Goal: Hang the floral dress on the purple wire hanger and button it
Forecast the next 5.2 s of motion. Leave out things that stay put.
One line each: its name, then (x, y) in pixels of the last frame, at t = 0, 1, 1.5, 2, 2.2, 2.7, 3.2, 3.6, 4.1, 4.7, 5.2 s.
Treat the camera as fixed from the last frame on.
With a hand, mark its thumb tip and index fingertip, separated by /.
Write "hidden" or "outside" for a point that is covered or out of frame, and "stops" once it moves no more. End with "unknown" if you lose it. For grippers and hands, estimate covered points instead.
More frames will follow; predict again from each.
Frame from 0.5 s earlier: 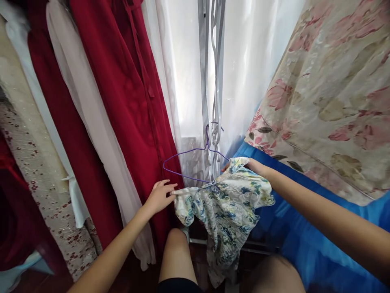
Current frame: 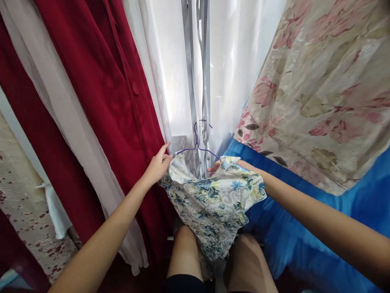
white dress with blue floral print: (212, 203) (199, 253) (193, 226) (211, 216) (218, 213) (205, 207) (215, 201) (219, 192) (211, 195) (220, 199) (211, 194)
purple wire hanger: (197, 155) (169, 194) (205, 167) (207, 159) (209, 160) (211, 157) stops
left hand: (170, 155)/(170, 144) (176, 170)/(179, 175) unknown
right hand: (225, 165)/(218, 164) (214, 197)/(207, 173) (263, 178)/(257, 182) (260, 168)/(257, 172) (273, 182)/(274, 175) (218, 208)/(221, 225) (222, 224)/(224, 243) (223, 215)/(220, 230) (218, 154)/(217, 159) (225, 169)/(222, 182) (216, 183)/(217, 196)

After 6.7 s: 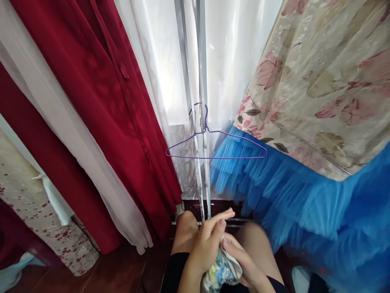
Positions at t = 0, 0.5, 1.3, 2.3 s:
white dress with blue floral print: (221, 269) (249, 265) (195, 195) (193, 198)
left hand: (221, 217)/(235, 215) (224, 269)/(213, 265) (164, 161)/(161, 167) (168, 158)/(163, 161)

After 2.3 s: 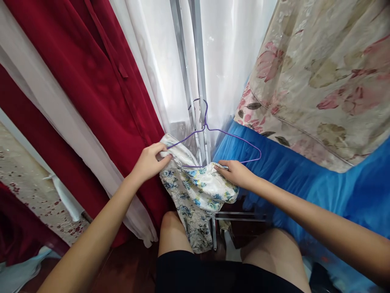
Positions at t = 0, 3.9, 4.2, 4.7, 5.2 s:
purple wire hanger: (207, 143) hidden hidden (194, 144) (194, 142)
right hand: (215, 167)/(221, 174) (274, 251)/(257, 243) (247, 257)/(233, 251) (216, 229)/(213, 229) (210, 201)/(212, 211)

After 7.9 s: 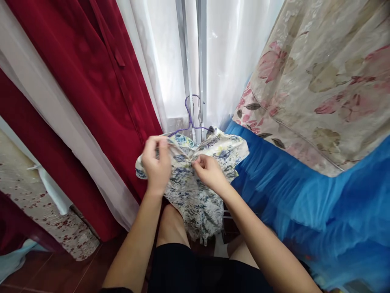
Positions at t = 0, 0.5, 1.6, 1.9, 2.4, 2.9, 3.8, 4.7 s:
white dress with blue floral print: (195, 181) (207, 185) (235, 213) (216, 186) (202, 184) (201, 180) (168, 216) (217, 185)
purple wire hanger: (192, 132) (192, 132) (192, 132) (192, 132) (192, 132) (189, 137) (125, 164) (222, 129)
left hand: (162, 140)/(166, 143) (171, 187)/(171, 193) (212, 218)/(205, 218) (196, 187)/(191, 188) (159, 169)/(161, 169) (164, 135)/(159, 122) (138, 143)/(140, 141) unknown
right hand: (193, 164)/(197, 169) (202, 185)/(204, 193) (255, 178)/(257, 185) (226, 132)/(228, 141) (210, 141)/(212, 147) (219, 144)/(217, 143) (220, 226)/(200, 206) (287, 148)/(288, 149)

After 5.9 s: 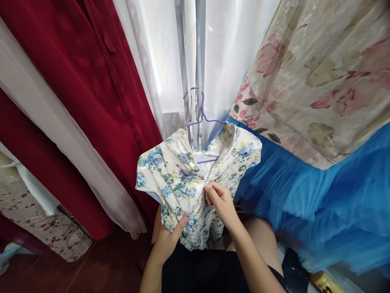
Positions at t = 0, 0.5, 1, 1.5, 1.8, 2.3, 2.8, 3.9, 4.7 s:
white dress with blue floral print: (196, 181) (200, 168) (201, 168) (207, 168) (206, 170) (202, 167) (219, 179) (218, 208) (198, 181)
right hand: (207, 184)/(211, 199) (215, 200)/(216, 217) (211, 139)/(209, 145) (216, 137)/(221, 148) (218, 140)/(220, 149) (210, 158)/(213, 167) (247, 178)/(247, 185) (231, 182)/(240, 186) (219, 156)/(220, 151)

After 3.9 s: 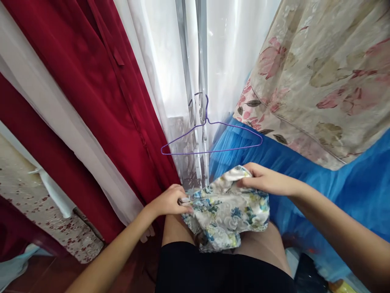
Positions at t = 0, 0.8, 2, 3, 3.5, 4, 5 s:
white dress with blue floral print: (225, 212) (205, 184) (213, 178) hidden hidden (191, 189) (201, 177)
purple wire hanger: (209, 135) (209, 135) (209, 132) hidden hidden (199, 141) (199, 140)
right hand: (238, 185)/(247, 190) (225, 160)/(226, 154) (272, 136)/(259, 147) (225, 255)/(216, 222) (225, 229)/(215, 217) (218, 209)/(218, 207) (206, 209)/(210, 222)

